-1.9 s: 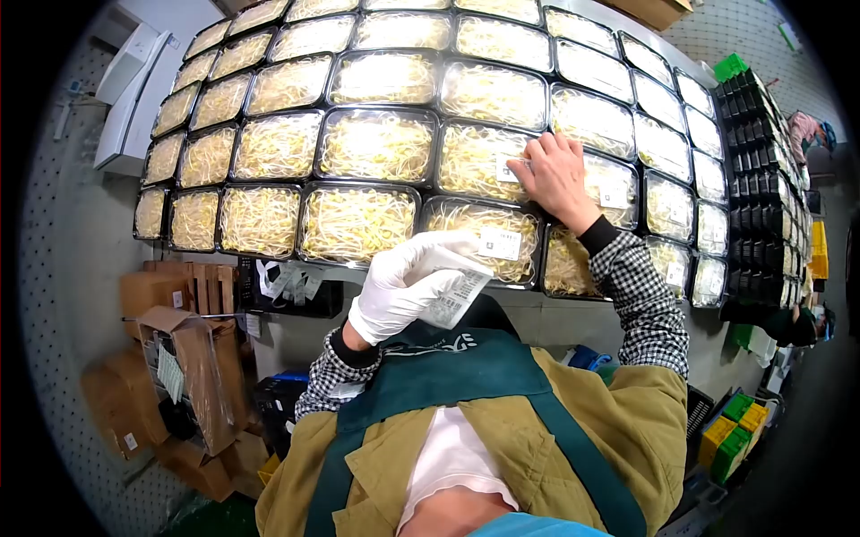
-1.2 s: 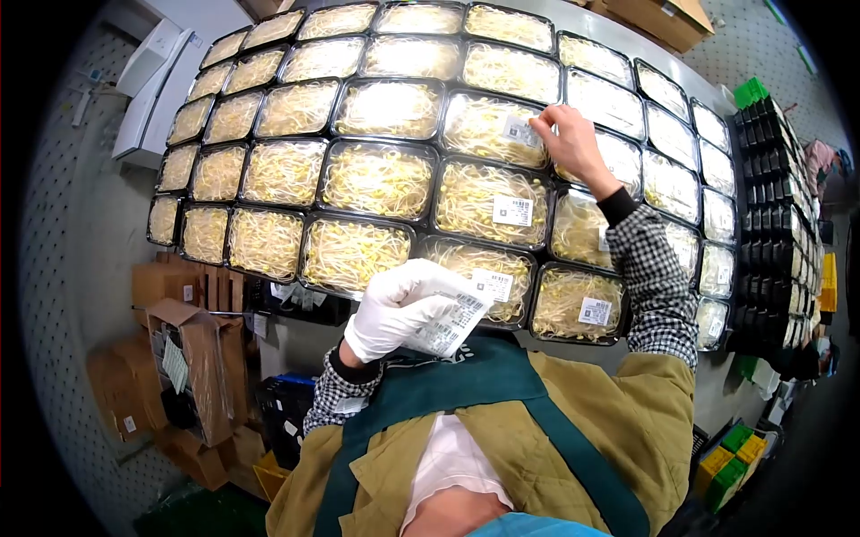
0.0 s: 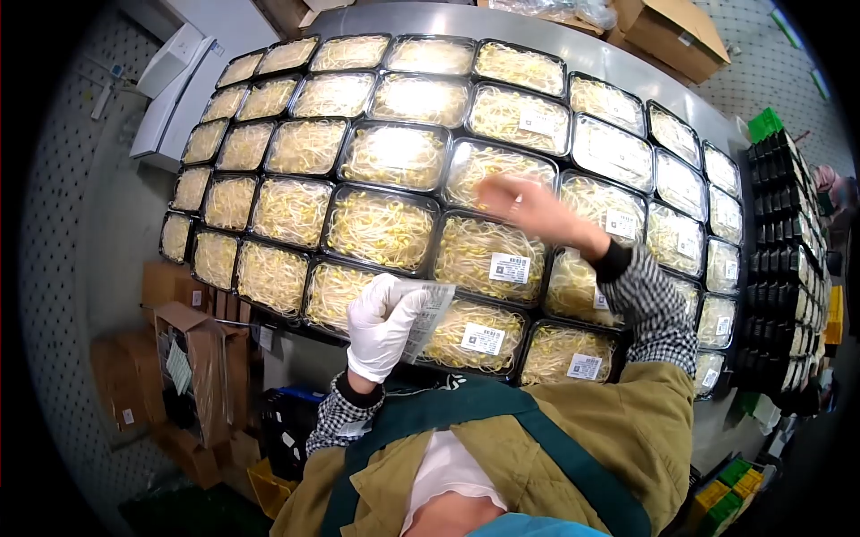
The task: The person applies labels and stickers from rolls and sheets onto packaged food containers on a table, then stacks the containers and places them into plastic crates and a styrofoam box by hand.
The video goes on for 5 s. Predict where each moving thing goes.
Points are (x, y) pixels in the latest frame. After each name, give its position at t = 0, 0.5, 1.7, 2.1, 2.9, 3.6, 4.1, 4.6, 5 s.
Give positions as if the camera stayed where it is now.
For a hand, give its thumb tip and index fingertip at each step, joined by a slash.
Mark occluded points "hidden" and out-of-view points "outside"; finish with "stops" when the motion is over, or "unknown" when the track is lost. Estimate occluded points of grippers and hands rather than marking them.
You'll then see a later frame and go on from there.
strip of white QR-code labels: (423, 315) (406, 351) (277, 387) (286, 382) (293, 344) (294, 310) (280, 293) (276, 313) (263, 314)
white QR-code label: hidden (532, 62) hidden hidden hidden (488, 62) (488, 62) hidden hidden
white QR-code label: hidden hidden hidden (365, 261) (391, 235) stops
white QR-code label: hidden hidden hidden hidden hidden (362, 201) (428, 100) stops
left hand: (422, 296)/(422, 294) (402, 336)/(411, 318) (274, 382)/(276, 377) (290, 377)/(295, 367) (297, 336)/(302, 330) (298, 292)/(305, 291) (279, 278)/(278, 270) (278, 307)/(284, 291) (260, 320)/(265, 300)
right hand: (487, 205)/(475, 194) (544, 60)/(551, 61) (349, 322)/(354, 309) (361, 278)/(371, 280) (401, 164)/(416, 163) (358, 197)/(360, 202) (420, 102)/(427, 95) (435, 45)/(445, 44) (437, 50)/(440, 39)

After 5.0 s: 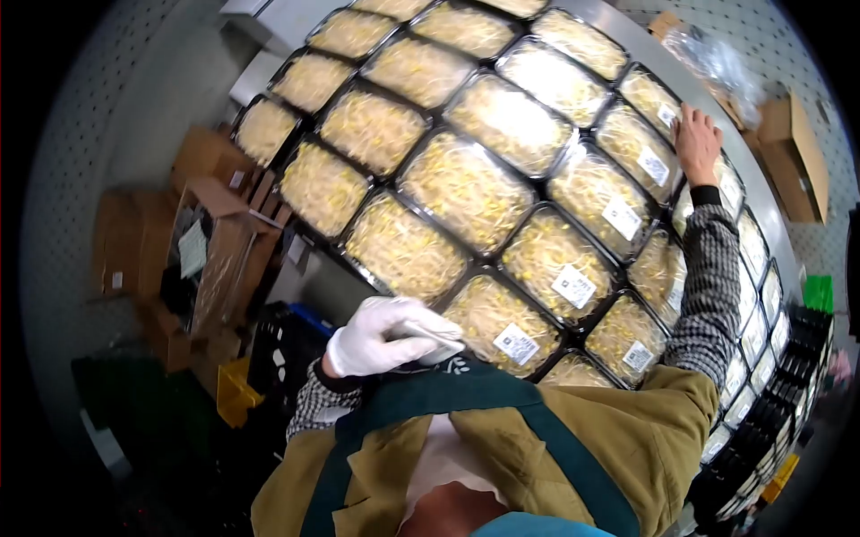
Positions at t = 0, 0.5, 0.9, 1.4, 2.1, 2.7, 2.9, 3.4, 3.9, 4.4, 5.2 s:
strip of white QR-code labels: (437, 346) (346, 366) (286, 327) (329, 316) (364, 280) (378, 245) (387, 250) (375, 238) (366, 259) (341, 257) (226, 269)
white QR-code label: (669, 117) (582, 120) hidden hidden hidden hidden hidden hidden hidden hidden hidden
white QR-code label: hidden (465, 290) (417, 264) (420, 271) stops
white QR-code label: hidden hidden hidden (447, 231) (478, 201) stops
white QR-code label: hidden hidden hidden hidden (430, 228) (528, 131) (528, 131) (528, 131) (528, 131) (528, 131) hidden
white QR-code label: hidden hidden hidden hidden hidden hidden (447, 197) (571, 90) (575, 92) (575, 92) hidden
left hand: (430, 351)/(446, 329) (355, 363)/(369, 352) (289, 324)/(302, 317) (333, 313)/(344, 307) (370, 276)/(378, 270) (381, 233)/(379, 232) (399, 231)/(404, 230) (375, 226)/(383, 215) (376, 242)/(386, 236) (345, 260)/(356, 245) (230, 267)/(235, 247)
right hand: (676, 115)/(683, 107) (455, 309)/(463, 309) (407, 264)/(419, 270) (459, 241)/(464, 244) (438, 226)/(445, 224) (448, 188)/(449, 177) (455, 201)/(456, 196) (573, 88)/(594, 87) (596, 43)/(601, 47) (592, 40)/(602, 28) (311, 189)/(318, 187)

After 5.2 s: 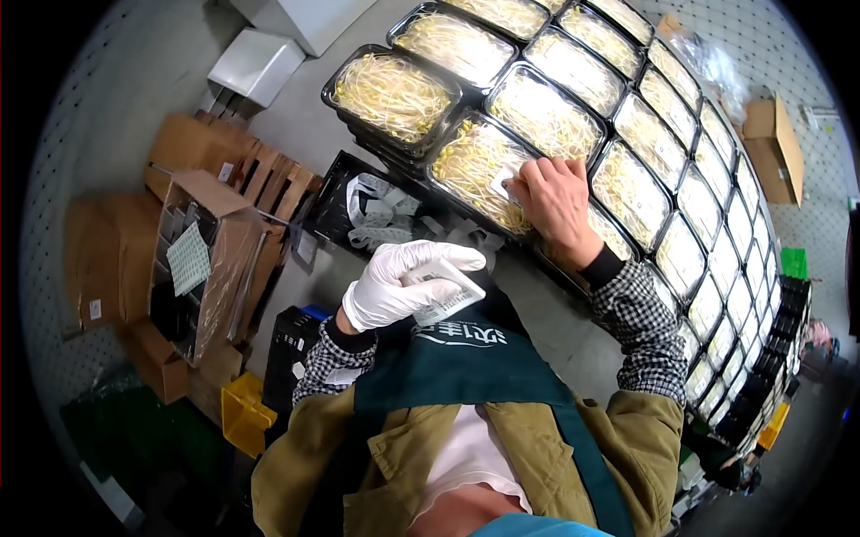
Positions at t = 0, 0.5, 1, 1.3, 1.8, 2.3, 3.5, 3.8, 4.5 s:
strip of white QR-code labels: (446, 291) (507, 258) (527, 225) (549, 223) (541, 209) (564, 194) (548, 164) (552, 149) (497, 180)
white QR-code label: hidden (536, 217) (560, 128) stops
white QR-code label: hidden hidden hidden hidden hidden (582, 86) (606, 56) hidden hidden
left hand: (454, 288)/(471, 257) (511, 252)/(516, 238) (525, 219)/(538, 205) (551, 204)/(546, 198) (538, 189)/(544, 173) (573, 173)/(572, 166) (547, 152)/(535, 117) (546, 132)/(536, 133) (493, 173)/(489, 140)
right hand: (513, 181)/(530, 180) (560, 218)/(558, 211) (576, 123)/(593, 128) (584, 203)/(579, 205) (592, 70)/(602, 69) (625, 80)/(617, 79) (635, 18)/(642, 23) (606, 27)/(600, 21) outside

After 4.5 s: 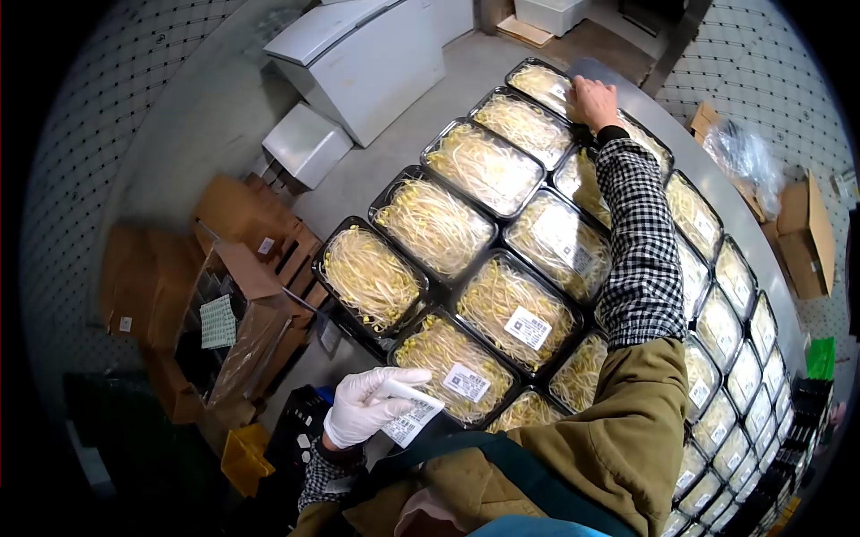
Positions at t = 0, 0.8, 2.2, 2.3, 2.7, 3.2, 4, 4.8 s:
strip of white QR-code labels: (411, 413) (422, 402) (402, 386) (399, 398) (373, 431) (377, 418) (355, 376) (395, 347)
left hand: (409, 407)/(415, 373) (430, 387)/(436, 370) (395, 379)/(392, 378) (400, 390)/(398, 384) (375, 422)/(382, 406) (375, 417)/(379, 407) (349, 368)/(355, 364) (446, 381)/(440, 375)
right hand: (568, 88)/(577, 89) (550, 120)/(557, 119) (404, 385)/(402, 373) (413, 397)/(419, 392) (433, 228)/(450, 224) (384, 413)/(393, 410) (375, 351)/(375, 344) (441, 474)/(444, 469)

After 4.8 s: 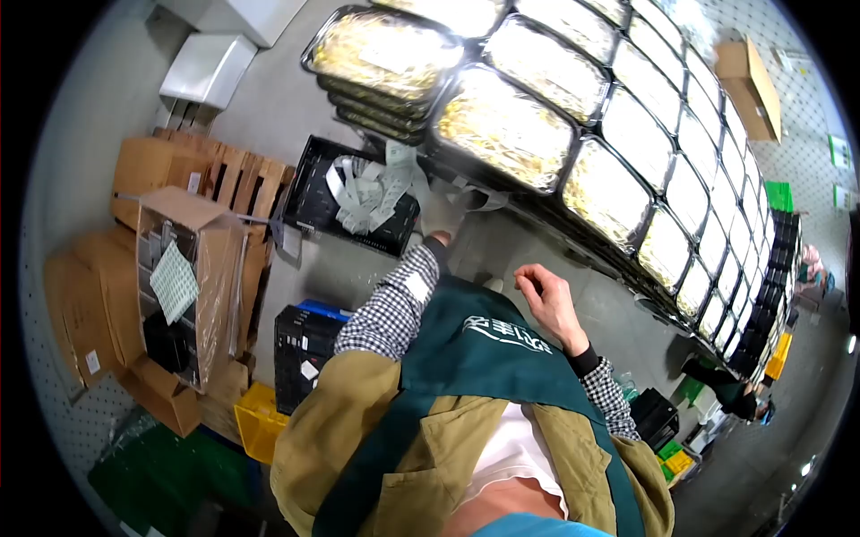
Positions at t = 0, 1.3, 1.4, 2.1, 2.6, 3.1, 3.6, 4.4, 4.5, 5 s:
long strip of small stickers: hidden (703, 459) (707, 448) (737, 382) (741, 382) (734, 369) (734, 365) (744, 365) stops
left hand: (463, 195)/(453, 192) (702, 460)/(705, 460) (706, 449)/(709, 447) (735, 385)/(735, 384) (736, 382)/(741, 369) (734, 371)/(736, 366) (735, 364)/(735, 362) (748, 361)/(749, 354) stops
right hand: (523, 279)/(521, 275) (701, 461)/(702, 457) (703, 448)/(705, 445) (738, 385)/(740, 385) (746, 381)/(748, 382) (737, 343)/(742, 342) (738, 342)/(740, 343) (747, 312)/(749, 313) (750, 313)/(752, 311) (765, 293)/(763, 292)

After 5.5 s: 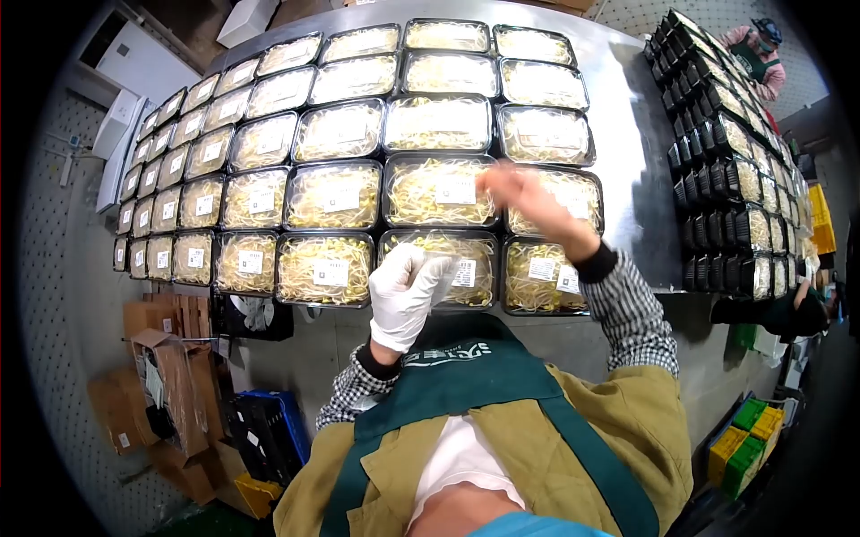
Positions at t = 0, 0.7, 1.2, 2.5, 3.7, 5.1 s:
long strip of small stickers: (435, 278) (458, 270) (463, 285) (355, 343) (341, 295) (317, 263)
left hand: (442, 262)/(441, 261) (465, 247)/(466, 240) (468, 249)/(466, 244) (355, 327)/(358, 319) (351, 292)/(353, 282) (313, 246)/(312, 252)
right hand: (486, 187)/(477, 190) (532, 70)/(536, 60) (517, 59)/(512, 62) (416, 251)/(419, 237) (410, 139)/(419, 143) (359, 151)/(354, 151)

